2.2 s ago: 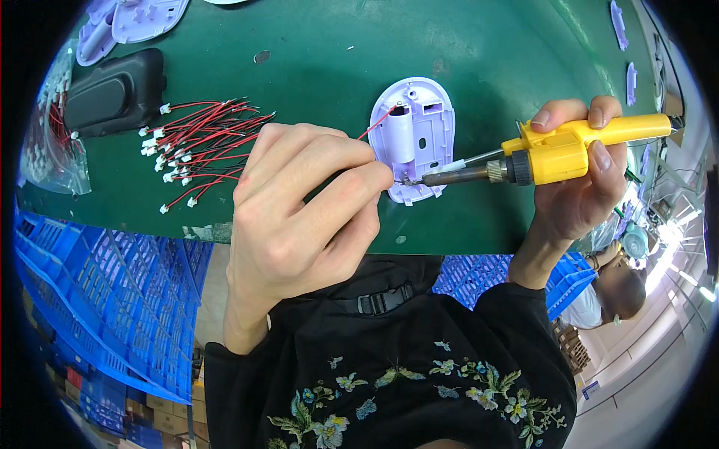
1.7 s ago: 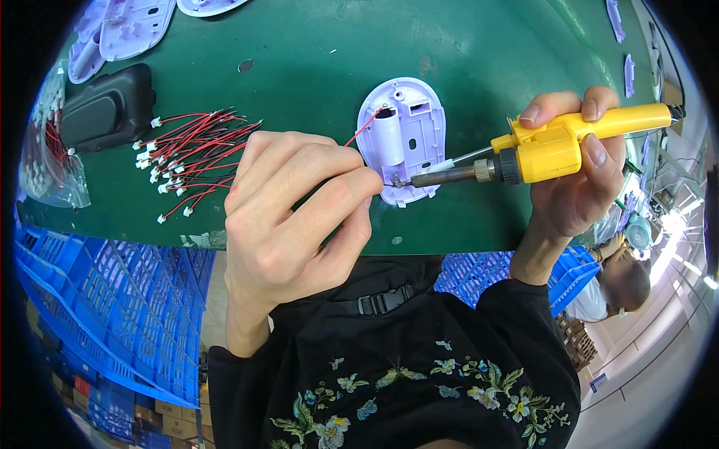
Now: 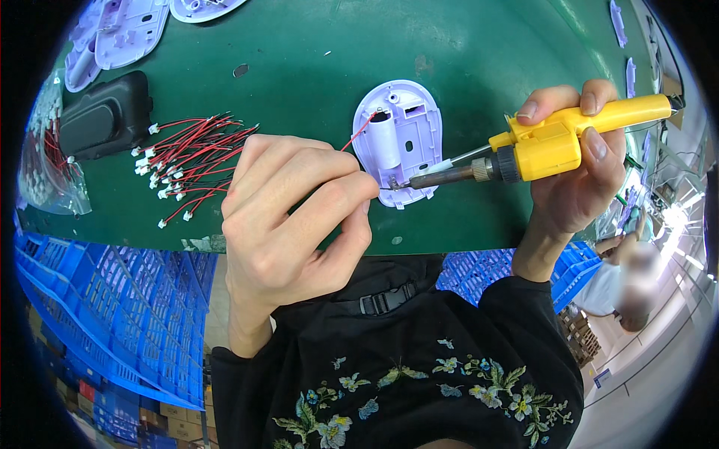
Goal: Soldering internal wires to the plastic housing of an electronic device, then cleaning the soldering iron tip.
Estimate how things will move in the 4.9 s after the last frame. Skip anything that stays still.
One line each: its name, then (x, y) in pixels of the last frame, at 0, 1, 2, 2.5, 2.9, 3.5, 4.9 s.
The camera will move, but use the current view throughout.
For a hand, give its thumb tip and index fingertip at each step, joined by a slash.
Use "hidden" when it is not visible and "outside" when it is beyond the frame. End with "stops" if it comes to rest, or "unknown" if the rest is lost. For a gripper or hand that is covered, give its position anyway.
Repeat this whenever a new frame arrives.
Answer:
yellow soldering iron: (544, 148) (568, 147) (604, 163) (604, 158) (590, 156) (584, 170) (578, 176)
lilac plastic housing: (398, 143) (398, 143) (388, 150) (70, 326) (83, 282) hidden hidden
right hand: (596, 143)/(578, 99) (613, 139)/(598, 99) (639, 183)/(629, 84) (637, 170)/(627, 109) (624, 167)/(611, 109) (608, 164)/(609, 116) (614, 184)/(606, 117)

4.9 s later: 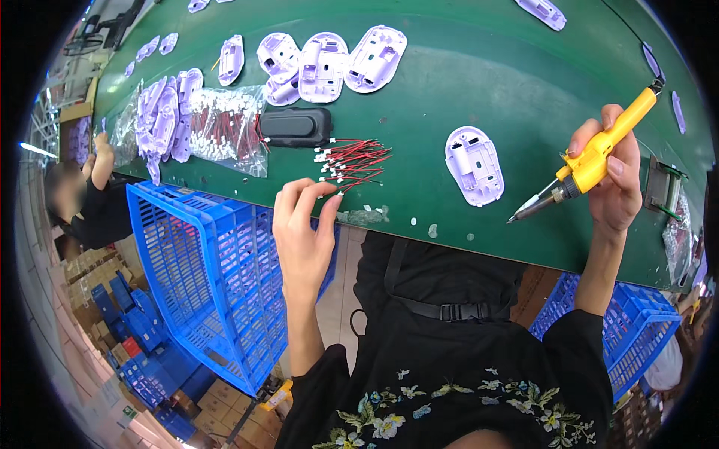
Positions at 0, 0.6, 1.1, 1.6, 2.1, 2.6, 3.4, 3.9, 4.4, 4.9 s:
yellow soldering iron: (586, 168) (585, 162) (584, 162) (576, 137) (556, 110) (554, 110) (546, 108) stops
red and black connector wire: (359, 182) (346, 172) (333, 193) (349, 183) (444, 165) (439, 165) stops
left hand: (334, 199)/(327, 190) (322, 188)/(318, 188) (330, 204)/(322, 195) (334, 201)/(333, 191) (439, 172)/(435, 164) stops
right hand: (609, 161)/(598, 119) (604, 154)/(593, 114) (606, 155)/(593, 116) (600, 120)/(595, 102) (573, 91)/(576, 76) (570, 90)/(574, 77) (562, 87)/(566, 72) stops

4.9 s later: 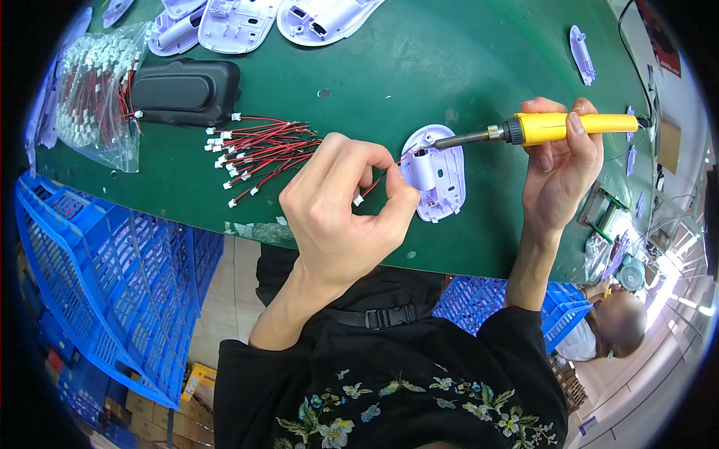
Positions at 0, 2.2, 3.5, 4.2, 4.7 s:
yellow soldering iron: (543, 128) (543, 139) (539, 146) (544, 152) (545, 151)
right hand: (573, 114)/(575, 103) (579, 127)/(583, 113) (576, 146)/(584, 120) (574, 151)/(585, 124) (575, 153)/(586, 125)

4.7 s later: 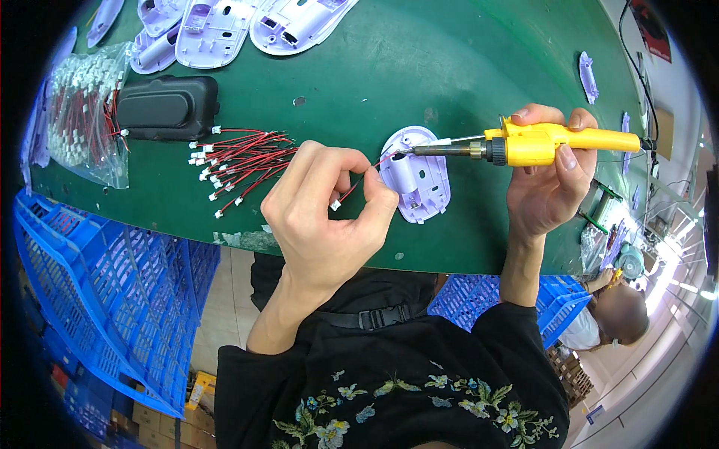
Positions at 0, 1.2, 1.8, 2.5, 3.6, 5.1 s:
yellow soldering iron: (529, 145) (554, 149) (575, 174) (556, 172) (591, 186) (514, 256)
red and black connector wire: hidden (364, 170) (354, 157) (371, 155) (365, 193) (356, 211)
right hand: (560, 146)/(570, 116) (580, 161)/(579, 111) (612, 190)/(585, 106) (598, 173)/(580, 96) (626, 208)/(625, 153) (539, 270)/(557, 254)

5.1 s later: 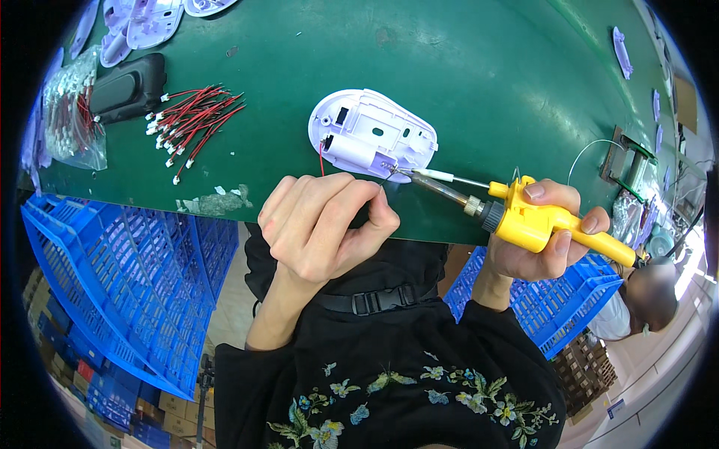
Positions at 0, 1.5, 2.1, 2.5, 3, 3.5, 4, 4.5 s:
yellow soldering iron: (530, 220) (528, 222) (537, 220) (536, 217) (543, 216) (545, 215) (544, 217) (632, 207)
red and black connector wire: (321, 166) (322, 168) (322, 166) (323, 165) (322, 162) (325, 152) (326, 154) hidden
left hand: (361, 190)/(364, 188) (363, 190)/(364, 187) (361, 190)/(365, 188) (362, 189)/(365, 187) (362, 185)/(365, 183) (356, 183)/(362, 178) (354, 180)/(358, 175) (326, 155)/(362, 118)
right hand: (563, 239)/(587, 219) (560, 251)/(587, 218) (567, 250)/(596, 216) (565, 249)/(592, 217) (571, 253)/(596, 215) (571, 243)/(593, 216) (571, 243)/(593, 216) (632, 186)/(620, 155)

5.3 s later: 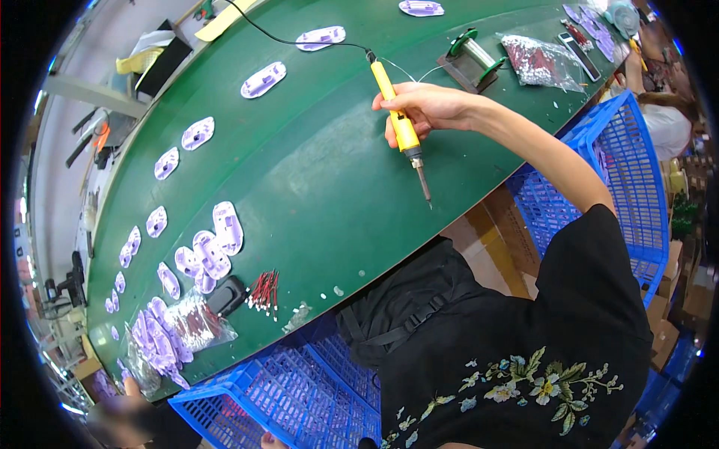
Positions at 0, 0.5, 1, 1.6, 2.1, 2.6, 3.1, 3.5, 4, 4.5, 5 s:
yellow soldering iron: (402, 127) (396, 150) (389, 148) stops
strand of solder wire: (425, 75) (425, 75) (425, 75) (425, 75) (401, 61) (386, 53) (422, 43) (364, 62) (401, 64) (378, 50) (378, 50)
left hand: (251, 420)/(232, 429) (331, 436)/(284, 431) (280, 419)/(275, 418) (253, 366)/(248, 359) (405, 106)/(407, 77) (358, 62)/(352, 71) (410, 62)/(406, 33) (439, 62)/(440, 63) (389, 60)/(391, 59) (322, 82)/(326, 60) (231, 361)/(220, 353)
right hand: (380, 101)/(374, 109) (371, 134)/(368, 116) (365, 135)/(375, 120) (357, 64)/(364, 57) (416, 88)/(406, 83) (424, 54)/(422, 50) (489, 86)/(458, 25) (510, 94)/(481, 53) (516, 96)/(496, 53) (510, 105)/(495, 44) (393, 286)/(346, 240)

